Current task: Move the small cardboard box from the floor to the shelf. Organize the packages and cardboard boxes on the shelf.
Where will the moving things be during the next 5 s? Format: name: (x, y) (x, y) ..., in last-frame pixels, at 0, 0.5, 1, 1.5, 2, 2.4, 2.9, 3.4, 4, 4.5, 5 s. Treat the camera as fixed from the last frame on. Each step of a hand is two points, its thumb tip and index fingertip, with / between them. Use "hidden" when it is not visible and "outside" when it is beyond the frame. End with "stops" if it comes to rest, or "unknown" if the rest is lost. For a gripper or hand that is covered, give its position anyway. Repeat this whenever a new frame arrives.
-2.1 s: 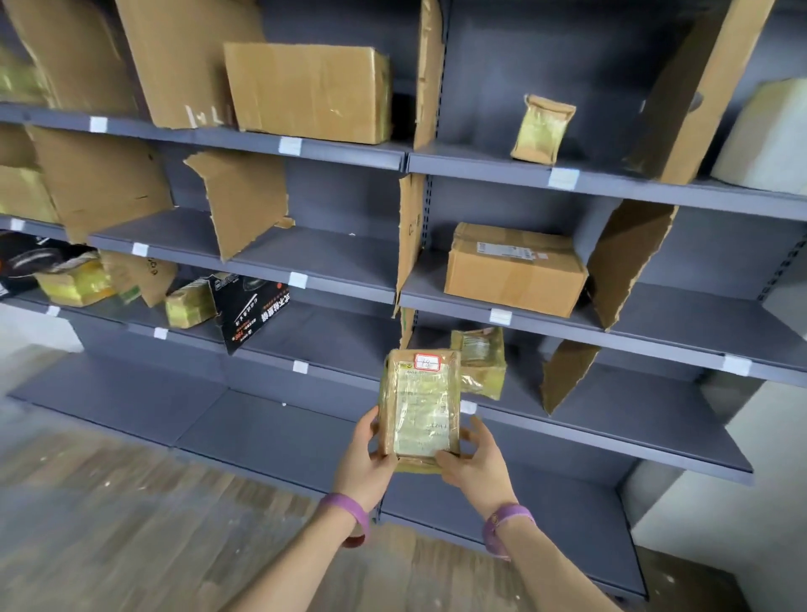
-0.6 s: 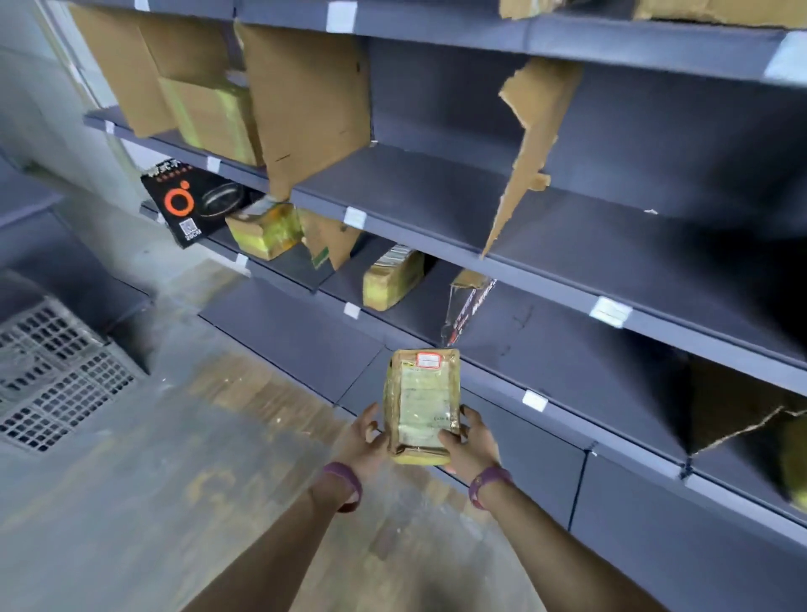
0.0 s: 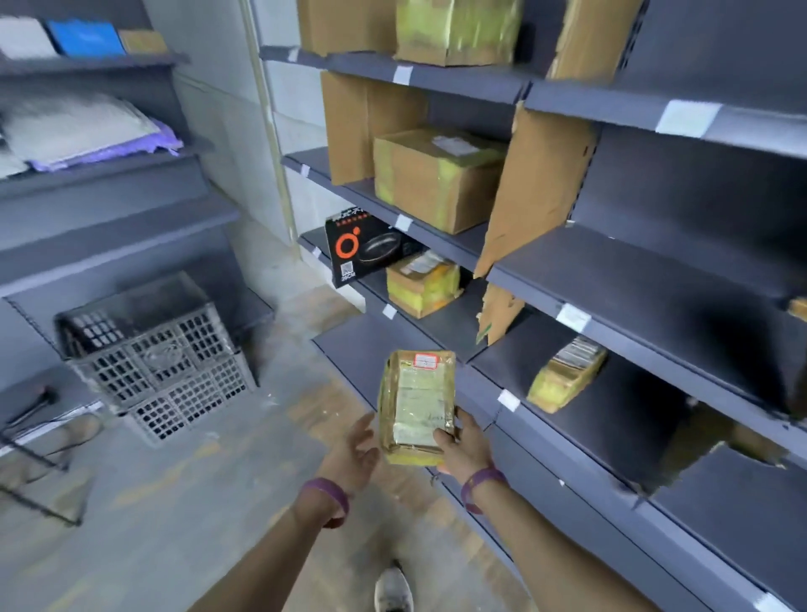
small yellow-taped box with red sticker: (417, 406) (317, 305) (265, 258) (257, 226) (284, 211) (306, 212) (320, 219) (317, 223) (322, 222) stops
left hand: (371, 450)/(367, 415) (294, 326)/(293, 314) (245, 275)/(252, 268) (239, 238)/(246, 234) (270, 215)/(274, 215) (287, 217)/(297, 219) (307, 219)/(319, 220) (303, 228)/(317, 225) (307, 231)/(322, 224) (299, 239)/(314, 234) (283, 279)/(306, 275)
right hand: (437, 432)/(443, 410) (333, 321)/(337, 315) (278, 272)/(285, 271) (263, 239)/(281, 242) (289, 226)/(302, 228) (305, 226)/(316, 228) (330, 226)/(338, 229) (317, 245)/(330, 235) (322, 249)/(332, 236) (305, 246)/(321, 240) (288, 292)/(313, 294)

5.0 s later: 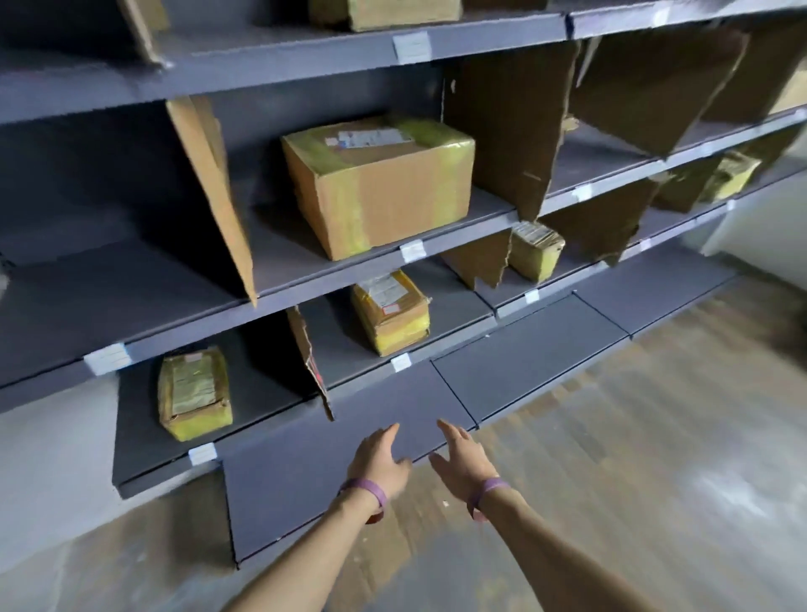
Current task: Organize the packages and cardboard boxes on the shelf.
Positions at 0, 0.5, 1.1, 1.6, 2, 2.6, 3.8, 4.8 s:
left hand: (409, 453)/(396, 419) (758, 450)/(734, 403) outside outside outside outside outside outside
right hand: (431, 451)/(438, 415) (800, 453)/outside outside outside outside outside outside outside

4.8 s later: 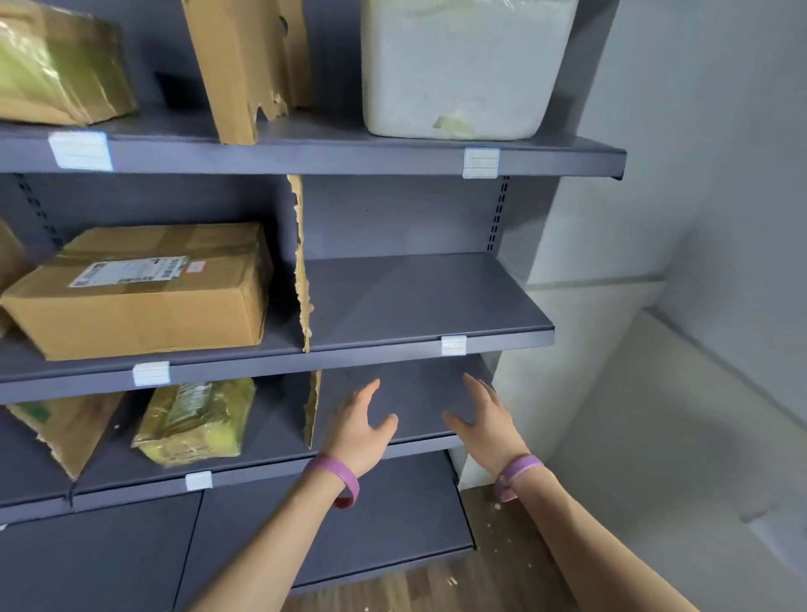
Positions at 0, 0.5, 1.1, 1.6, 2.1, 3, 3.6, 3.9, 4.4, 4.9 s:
small crumpled yellow-taped box: (61, 66) (61, 66) (61, 66) (61, 66) (61, 66) (61, 66) (61, 66) (61, 66) (61, 66) (105, 77)
left hand: (392, 411)/(377, 376) (418, 383)/(394, 354) (469, 202)/(455, 146) (423, 134)/(410, 64) (429, 134)/(403, 77) (431, 172)/(410, 103) (69, 189)/(23, 81) outside outside (5, 113)/(25, 83)
right hand: (444, 411)/(465, 374) (457, 374)/(464, 337) (509, 225)/(517, 171) (519, 148)/(528, 94) (505, 147)/(515, 99) (487, 155)/(492, 98) (131, 202)/(113, 91) outside outside/(10, 79) outside/(50, 77)

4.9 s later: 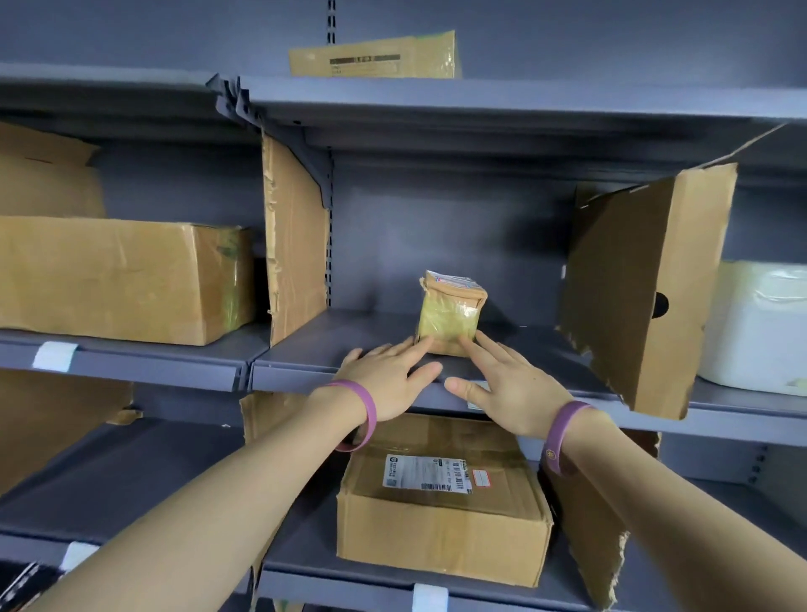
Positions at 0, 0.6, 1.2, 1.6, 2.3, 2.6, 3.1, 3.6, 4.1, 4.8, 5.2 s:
brown cardboard box with white shipping label: (441, 500) (441, 500) (438, 491) (435, 481) (445, 478) stops
left hand: (435, 360)/(434, 332) (405, 435)/(414, 382) (390, 545)/(398, 478) (388, 537)/(399, 469) outside outside outside outside outside outside outside/(3, 325)
right hand: (445, 376)/(457, 330) (451, 456)/(450, 403) (475, 551)/(482, 487) (468, 539)/(478, 478) outside outside outside outside outside (18, 529)/(51, 436) (93, 401)/(97, 331)

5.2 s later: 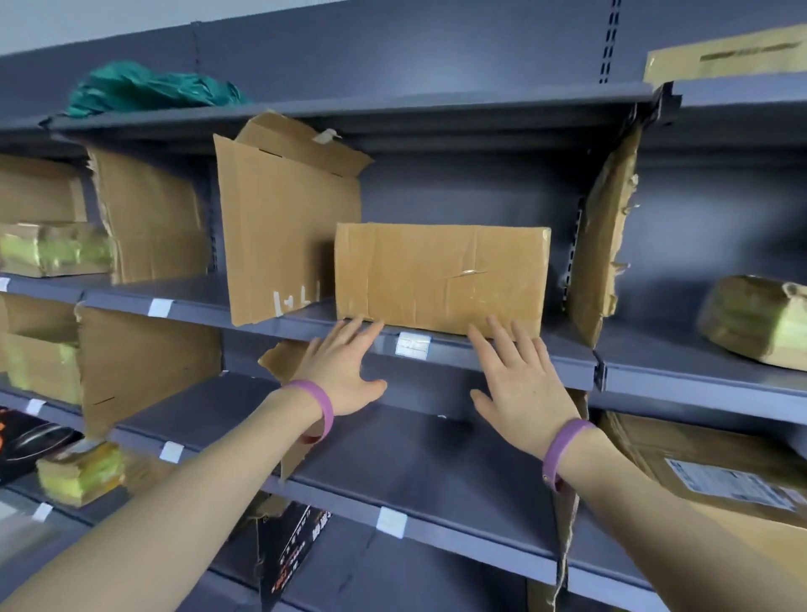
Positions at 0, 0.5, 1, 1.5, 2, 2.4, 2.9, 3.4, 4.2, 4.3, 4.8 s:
large plain brown cardboard box: (441, 279) (442, 275) (440, 271) (505, 255) (505, 255) (505, 255) hidden hidden hidden hidden hidden
left hand: (383, 376)/(381, 314) (394, 364)/(396, 300) (389, 360)/(387, 300) (345, 447)/(356, 391) (233, 526)/(246, 464) (115, 518)/(131, 461) (58, 509)/(87, 461) (119, 521)/(149, 480) (172, 528)/(203, 495) (175, 526)/(206, 493) (182, 521)/(210, 485)
right hand: (474, 386)/(473, 324) (473, 375)/(474, 321) (474, 377)/(476, 318) (413, 458)/(408, 398) (293, 527)/(287, 469) (162, 533)/(162, 479) (96, 530)/(119, 472) (139, 542)/(169, 493) (183, 539)/(203, 501) (188, 534)/(207, 498) (192, 529)/(213, 494)

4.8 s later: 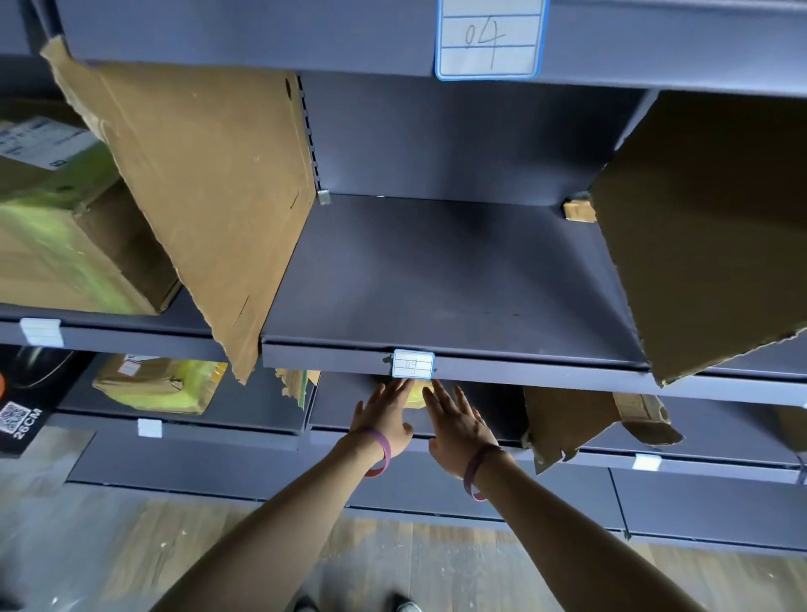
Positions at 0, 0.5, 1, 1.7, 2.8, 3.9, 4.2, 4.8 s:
small brown box with bright yellow tape and label: (160, 384) (160, 384) (160, 384) (160, 384) (141, 380) (56, 371) outside outside
left hand: (407, 422)/(411, 371) (358, 477)/(362, 414) (37, 599)/(43, 502) outside (88, 426)/(109, 380) (53, 412)/(80, 366) outside outside
right hand: (435, 431)/(427, 382) (378, 473)/(373, 407) (97, 591)/(102, 491) outside (125, 441)/(142, 388) (85, 424)/(98, 366) outside (12, 282)/outside

